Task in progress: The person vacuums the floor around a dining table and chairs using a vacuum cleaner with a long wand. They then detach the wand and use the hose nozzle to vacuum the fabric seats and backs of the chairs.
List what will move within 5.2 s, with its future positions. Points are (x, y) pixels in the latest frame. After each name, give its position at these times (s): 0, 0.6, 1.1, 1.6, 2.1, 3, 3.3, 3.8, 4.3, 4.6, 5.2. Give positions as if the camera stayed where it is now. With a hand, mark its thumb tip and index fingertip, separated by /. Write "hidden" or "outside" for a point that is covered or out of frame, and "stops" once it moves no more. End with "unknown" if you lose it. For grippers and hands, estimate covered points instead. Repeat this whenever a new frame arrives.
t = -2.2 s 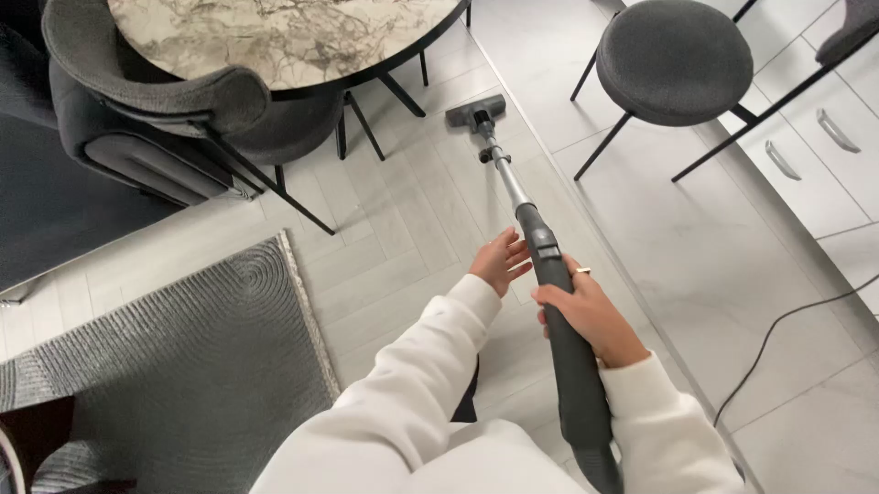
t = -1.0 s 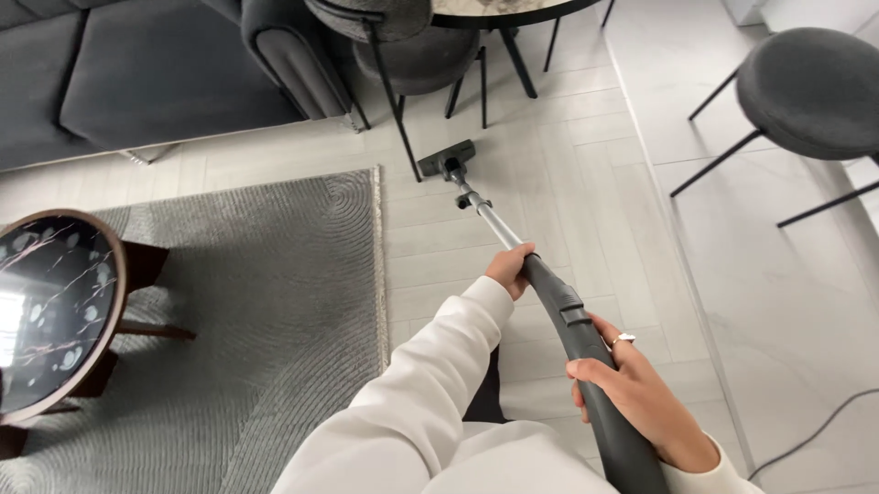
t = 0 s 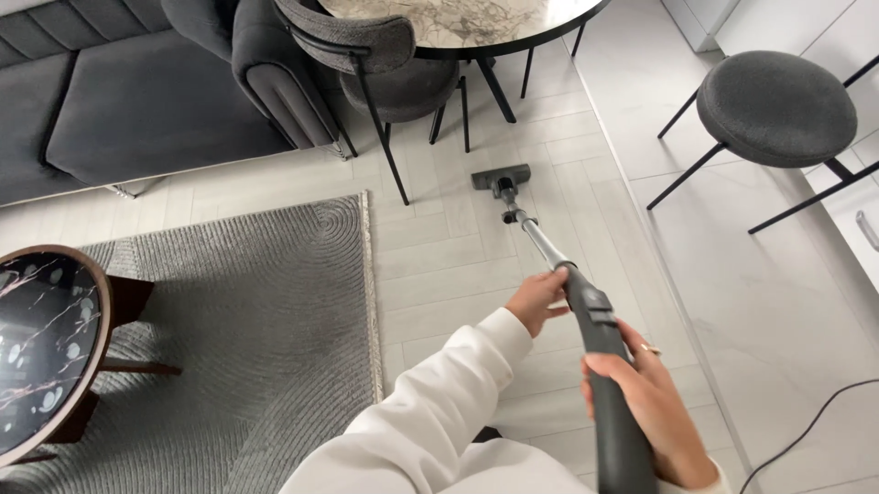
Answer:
vacuum cleaner wand with grey handle and floor head: (566, 270) (497, 188) (485, 149) (474, 100) (457, 106) (448, 157) (469, 175) (484, 199) (464, 203) (459, 225) (513, 275)
grey upholstered chair with black legs: (386, 74) (386, 74) (386, 74) (386, 74) (363, 67) (355, 83) (370, 100) (328, 194) (294, 264) (275, 255) (269, 252)
left hand: (567, 268)/(571, 279) (510, 213)/(522, 222) (493, 170)/(502, 179) (416, 103)/(413, 104) (361, 70)/(370, 52) (343, 82)/(353, 81) (334, 79)/(339, 87) (254, 195)/(265, 194) (194, 310)/(210, 293) (186, 311)/(199, 292) (517, 306)/(521, 307)
right hand: (590, 358)/(590, 323) (508, 248)/(516, 235) (480, 176)/(465, 194) (489, 103)/(451, 110) (468, 114)/(429, 123) (447, 174)/(430, 184) (472, 192)/(454, 202) (494, 207)/(469, 223) (445, 251)/(451, 273) (449, 287)/(455, 302) (521, 381)/(524, 375)

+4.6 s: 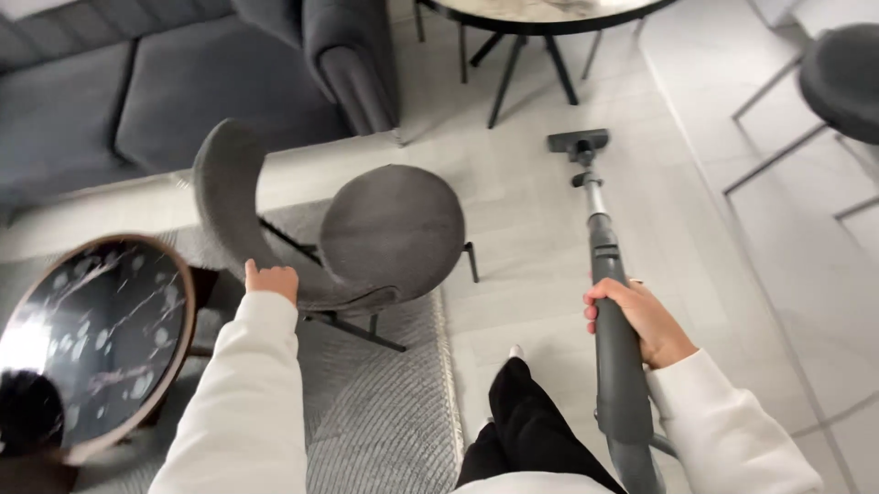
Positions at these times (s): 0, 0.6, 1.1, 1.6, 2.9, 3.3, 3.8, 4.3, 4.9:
vacuum cleaner wand with grey handle and floor head: (599, 221) (657, 278) (717, 262) (716, 190) (630, 76) (675, 128) (763, 186) (694, 215) (566, 161)
left hand: (274, 299)/(285, 280) (617, 308)/(617, 309) (699, 267)/(701, 283) (699, 215)/(708, 222) (602, 189)/(597, 193) (657, 153)/(695, 174) (795, 190)/(803, 217) (724, 209)/(740, 238) (589, 190)/(602, 206)
right hand: (584, 289)/(591, 305) (674, 397)/(672, 389) (825, 413)/(808, 346) (814, 295)/(806, 261) (650, 134)/(662, 127) (733, 196)/(736, 172) outside/(859, 252) (819, 324)/(786, 269) (629, 240)/(636, 223)

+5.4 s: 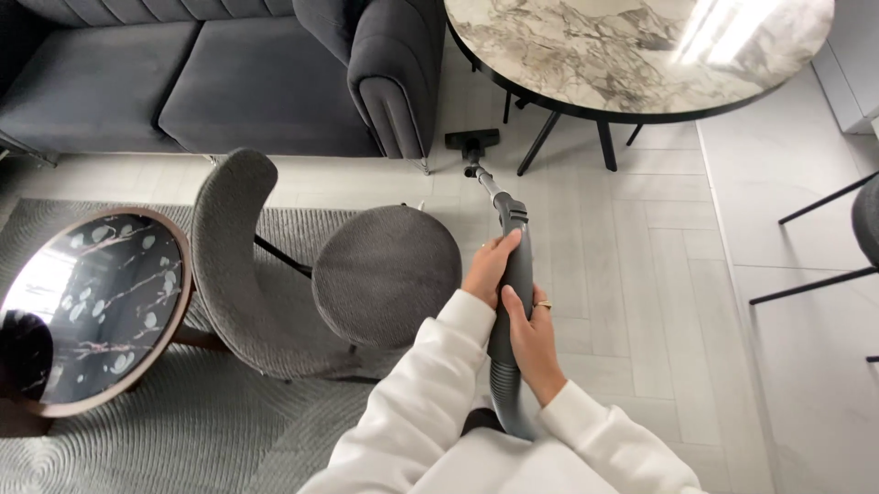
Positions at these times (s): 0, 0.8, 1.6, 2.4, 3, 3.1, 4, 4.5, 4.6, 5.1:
vacuum cleaner wand with grey handle and floor head: (503, 202) (472, 99) (482, 143) (471, 116) (481, 149) (487, 164) (579, 347) (701, 487) outside (682, 466)
left hand: (522, 231)/(512, 241) (408, 228)/(411, 226) (498, 187)/(493, 199) (487, 185)/(483, 188) (491, 234)/(496, 237) (502, 253)/(508, 256) (589, 357)/(613, 371) (710, 462)/(713, 476) outside (672, 435)/(699, 447)
right hand: (508, 285)/(514, 281) (461, 152)/(487, 161) (477, 222)/(504, 223) (497, 177)/(503, 177) (509, 219)/(516, 216) (518, 233)/(524, 229) outside/(662, 480) outside outside outside

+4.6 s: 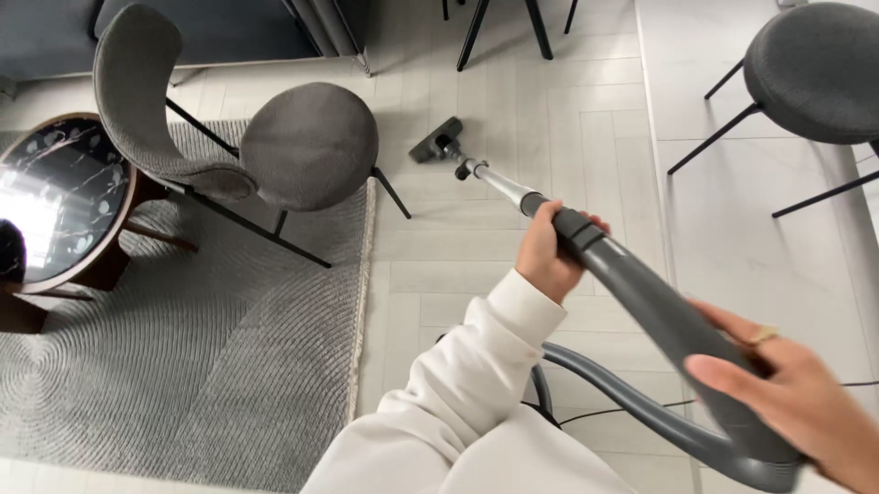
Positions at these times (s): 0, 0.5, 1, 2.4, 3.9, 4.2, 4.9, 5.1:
vacuum cleaner wand with grey handle and floor head: (532, 204) (502, 194) (448, 154) (469, 170) outside outside (391, 15) (400, 42)
left hand: (561, 203)/(570, 217) (515, 195)/(542, 208) (464, 166)/(487, 180) (477, 163)/(489, 176) (355, 42)/(365, 55) (347, 41)/(356, 55) (371, 64)/(382, 73) (382, 88)/(395, 94)
right hand: (695, 362)/(684, 308) (600, 300)/(595, 273) (498, 227)/(500, 235) (515, 225)/(494, 268) (388, 33)/(399, 52) (376, 12)/(392, 29) (399, 63)/(422, 77) (406, 92)/(430, 110)

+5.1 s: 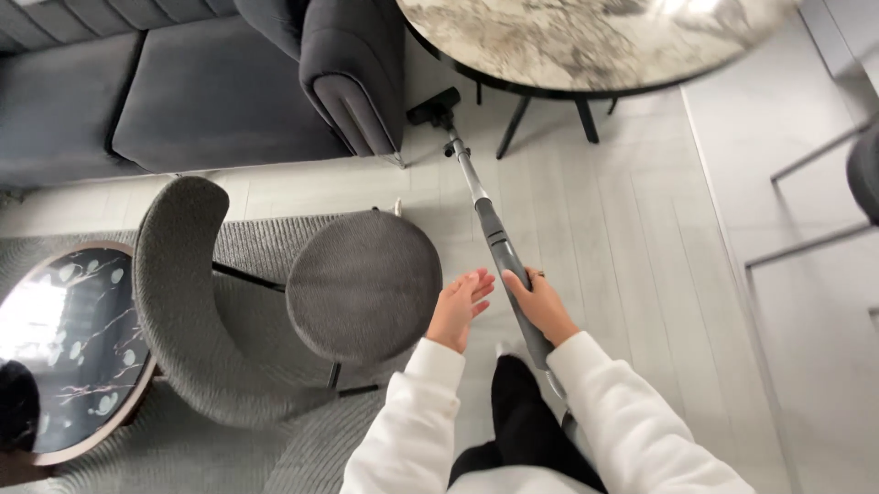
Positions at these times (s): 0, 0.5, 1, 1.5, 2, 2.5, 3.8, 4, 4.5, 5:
vacuum cleaner wand with grey handle and floor head: (483, 206) (545, 343) (647, 490) outside (687, 340) (626, 170) (775, 476) outside outside (821, 356)
left hand: (475, 275)/(485, 271) (544, 350)/(548, 348) (638, 457)/(663, 479) outside (687, 409)/(696, 401) (571, 337)/(572, 330) (748, 442)/(729, 440) (791, 488)/(773, 481) outside (815, 422)/(783, 414)
right hand: (501, 271)/(519, 274) (578, 452)/(587, 430) outside outside (692, 442)/(695, 422) (617, 235)/(622, 235) outside outside outside (833, 473)/(817, 451)

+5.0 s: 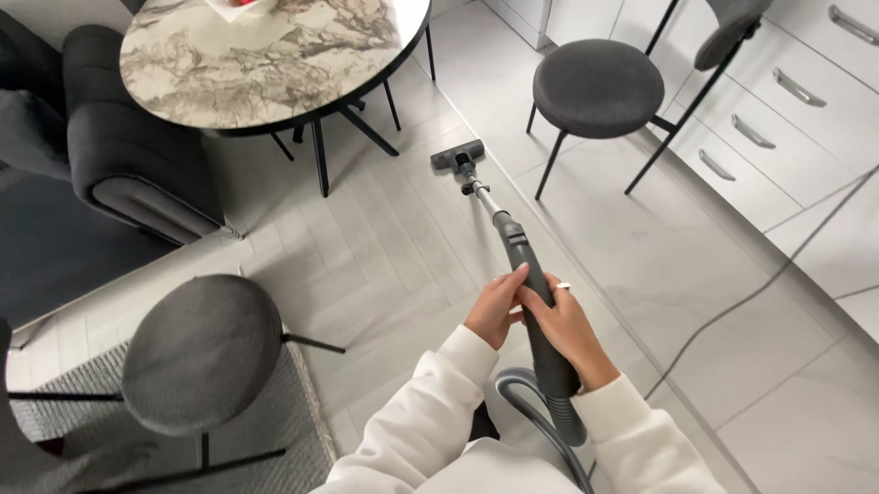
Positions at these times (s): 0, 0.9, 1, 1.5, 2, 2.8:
vacuum cleaner wand with grey handle and floor head: (503, 221) (493, 133) (506, 123) (587, 102) (580, 82) (508, 60)
left hand: (528, 268)/(530, 277) (506, 144)/(510, 163) (512, 135)/(519, 154) (626, 99)/(630, 113) (599, 68)/(613, 91) (500, 36)/(494, 57)
right hand: (516, 289)/(524, 284) (523, 115)/(518, 124) (544, 100)/(536, 107) (586, 103)/(573, 130) (573, 85)/(564, 108) (518, 45)/(518, 60)

